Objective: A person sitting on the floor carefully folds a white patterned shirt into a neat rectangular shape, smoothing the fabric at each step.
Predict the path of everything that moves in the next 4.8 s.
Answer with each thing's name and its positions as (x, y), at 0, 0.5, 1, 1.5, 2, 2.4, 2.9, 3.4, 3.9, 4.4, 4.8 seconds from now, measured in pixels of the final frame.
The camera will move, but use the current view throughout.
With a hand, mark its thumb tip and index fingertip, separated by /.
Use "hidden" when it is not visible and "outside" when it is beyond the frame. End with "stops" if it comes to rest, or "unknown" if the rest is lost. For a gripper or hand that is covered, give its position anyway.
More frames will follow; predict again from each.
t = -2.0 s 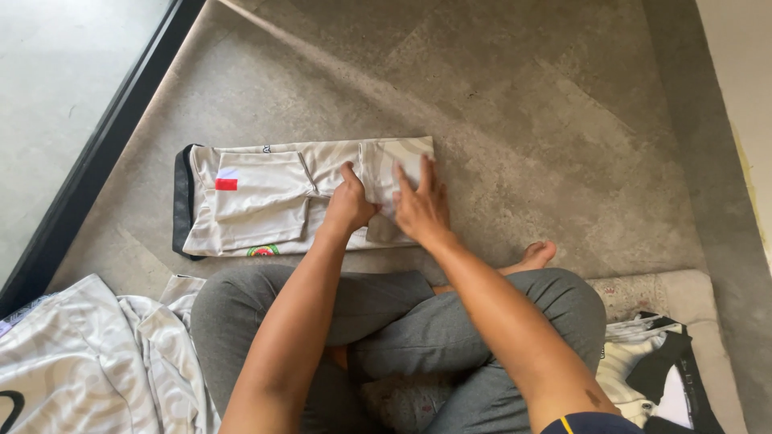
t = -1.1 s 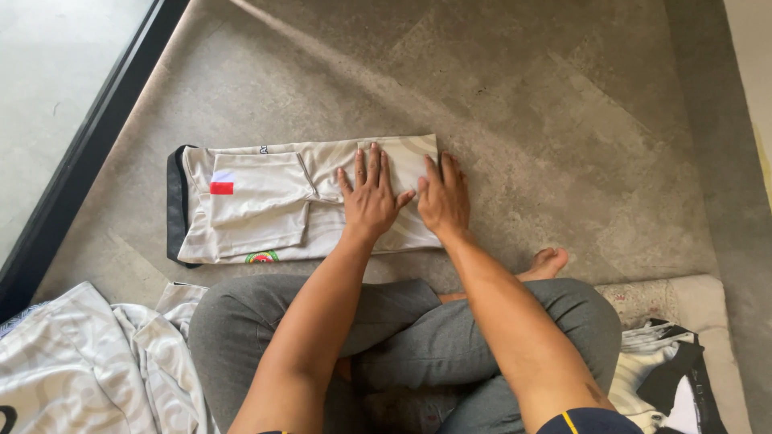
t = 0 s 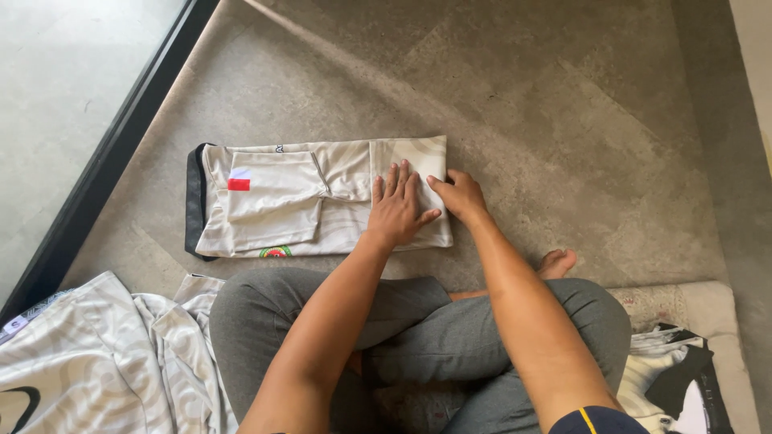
white patterned polo shirt with black collar: (320, 198) (346, 193) (334, 190) (337, 188) (334, 176) (328, 186) (395, 161) stops
left hand: (441, 212)/(411, 176) (422, 209)/(422, 192) (414, 157)/(418, 157) (429, 169)/(425, 164) (389, 147)/(386, 139) (310, 175)/(302, 178) (388, 162)/(380, 168) (366, 164)/(351, 152) (359, 164)/(348, 152) (359, 159)/(349, 159) (342, 157)/(327, 157)
right hand: (425, 180)/(445, 177) (460, 174)/(469, 168) (419, 174)/(422, 152) (442, 166)/(445, 140) (435, 157)/(447, 150) (399, 186)/(407, 155) (394, 199)/(399, 169) (393, 208)/(389, 191) (392, 213)/(383, 196) (395, 205)/(390, 191) (370, 226)/(369, 210)

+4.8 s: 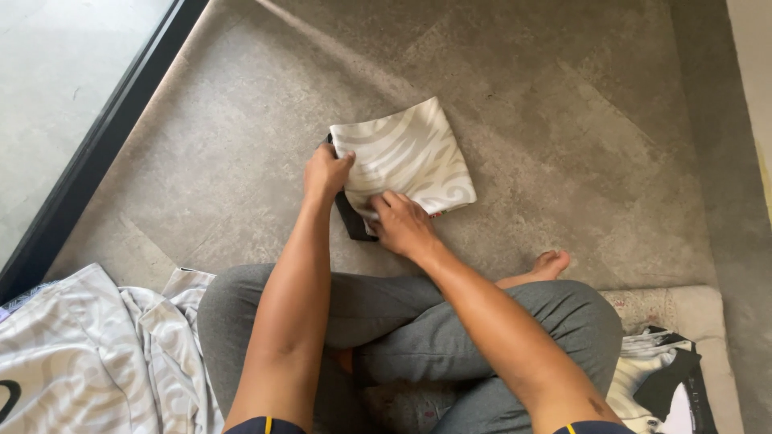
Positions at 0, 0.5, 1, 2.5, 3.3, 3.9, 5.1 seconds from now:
white patterned polo shirt with black collar: (401, 166) (397, 164) (398, 166) (384, 163) (380, 163) (395, 189) (377, 184)
left hand: (350, 156)/(335, 155) (339, 147)/(329, 146) (333, 142)/(327, 142) (346, 211)/(349, 212) (342, 204)/(322, 194) (345, 162)/(326, 166) (390, 171)/(350, 138)
right hand: (375, 225)/(375, 209) (365, 236)/(366, 217) (370, 239)/(366, 230) (396, 201)/(394, 207) (403, 195)/(412, 164) (371, 229)/(370, 187) (394, 183)/(402, 150)

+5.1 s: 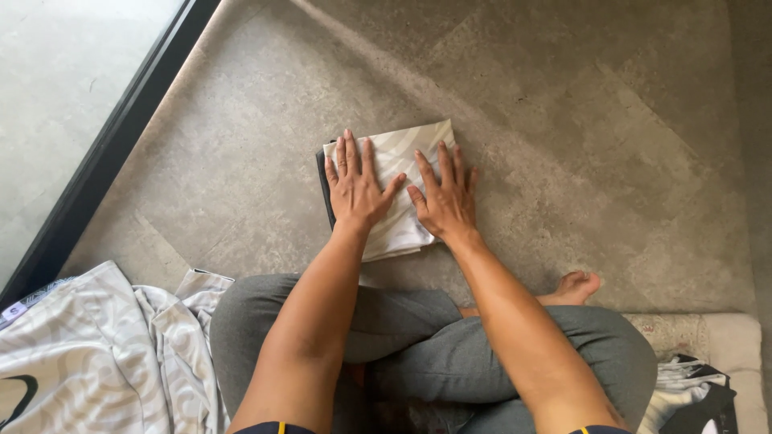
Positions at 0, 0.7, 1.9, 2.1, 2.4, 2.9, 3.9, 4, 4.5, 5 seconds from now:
white patterned polo shirt with black collar: (392, 189) (391, 194) (411, 214) (412, 214) (413, 213) (417, 217) (419, 208) (420, 206) (414, 208) (425, 198)
left hand: (405, 176)/(366, 142) (395, 180)/(357, 146) (366, 208)/(353, 205) (363, 205)/(353, 202) (364, 208)/(355, 206) (366, 208)/(357, 207) (424, 207)/(404, 168) (426, 209)/(404, 168) (412, 215)/(389, 181) (403, 253)/(405, 231)
right hand: (409, 188)/(418, 155) (403, 214)/(410, 206) (461, 214)/(474, 209) (465, 211)/(470, 205) (463, 211)/(462, 208) (461, 207)/(466, 211) (426, 201)/(443, 169) (428, 199)/(454, 167) (434, 199)/(446, 171) (422, 251)/(422, 195)

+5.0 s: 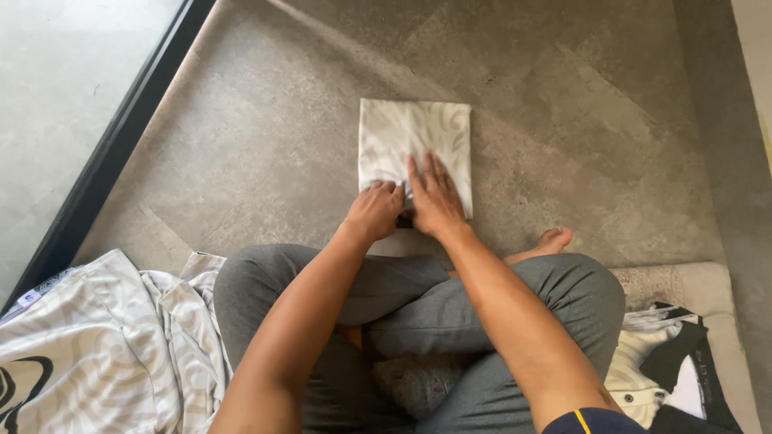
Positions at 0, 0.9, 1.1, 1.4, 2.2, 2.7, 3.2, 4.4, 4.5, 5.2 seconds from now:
white patterned polo shirt with black collar: (415, 163) (426, 147) (425, 149) (425, 150) (418, 151) (420, 158) (423, 156) (431, 148) stops
left hand: (394, 217)/(396, 196) (355, 191)/(351, 187) (353, 192)/(352, 189) (363, 190)/(354, 190) (367, 199)/(356, 189) (367, 204)/(353, 184) (398, 221)/(398, 188) (381, 197)/(378, 182) (384, 193)/(379, 178) (385, 183)/(377, 169)
right hand: (412, 215)/(413, 158) (384, 195)/(382, 196) (385, 198)/(388, 205) (389, 202)/(386, 206) (459, 201)/(473, 196) (453, 202)/(475, 198) (455, 196)/(478, 185) (462, 189)/(463, 161) (456, 179)/(467, 161) (469, 174)/(482, 168)

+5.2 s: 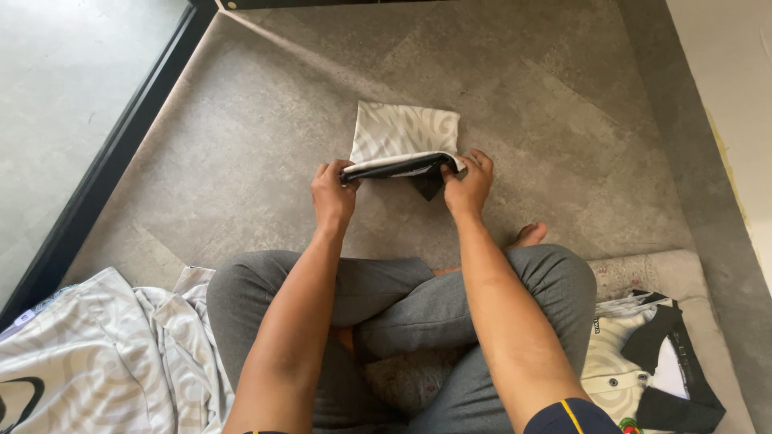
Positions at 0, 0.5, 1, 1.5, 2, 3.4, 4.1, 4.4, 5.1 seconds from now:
white patterned polo shirt with black collar: (405, 146) (409, 172) (397, 181) (394, 170) (395, 173) (400, 181) (401, 184) (401, 180) (406, 169)
left hand: (361, 183)/(352, 170) (356, 156)/(347, 147) (350, 132)/(344, 133) (388, 164)/(363, 130) (392, 167)/(346, 127) (354, 155)/(346, 140) (371, 163)/(347, 155) (363, 155)/(343, 147) (371, 142)/(366, 141)
right hand: (442, 167)/(455, 161) (465, 152)/(468, 146) (447, 141)/(467, 131) (406, 167)/(422, 139) (425, 149)/(434, 138) (452, 151)/(457, 152) (440, 166)/(454, 162) (442, 157)/(458, 159) (453, 146)/(457, 144)

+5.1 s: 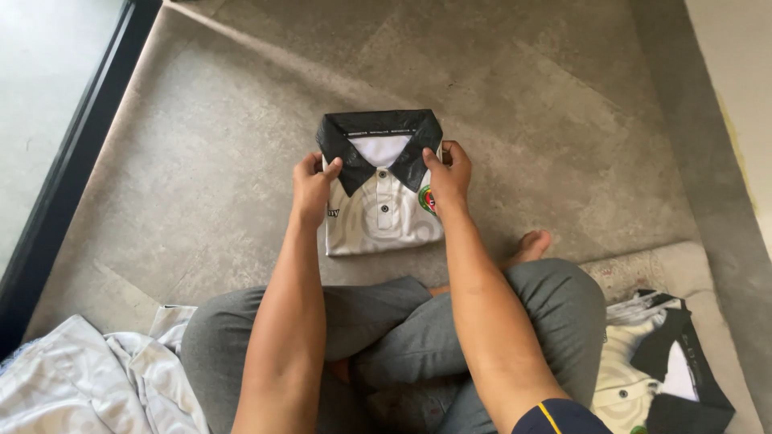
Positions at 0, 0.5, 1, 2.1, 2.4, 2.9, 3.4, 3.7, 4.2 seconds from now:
white patterned polo shirt with black collar: (381, 183) (490, 168) (736, 423) outside (674, 429) (676, 420) (672, 424) (683, 429) (666, 428)
left hand: (339, 161)/(335, 158) (421, 155)/(414, 150) (670, 358)/(664, 334) (692, 397)/(688, 360) (626, 386)/(630, 349) (614, 385)/(615, 344) (598, 372)/(605, 341) (607, 359)/(602, 338) (604, 359)/(593, 342)
right hand: (427, 152)/(431, 150) (562, 163)/(573, 160) outside outside outside outside/(634, 427) outside outside (717, 400)/(731, 381)

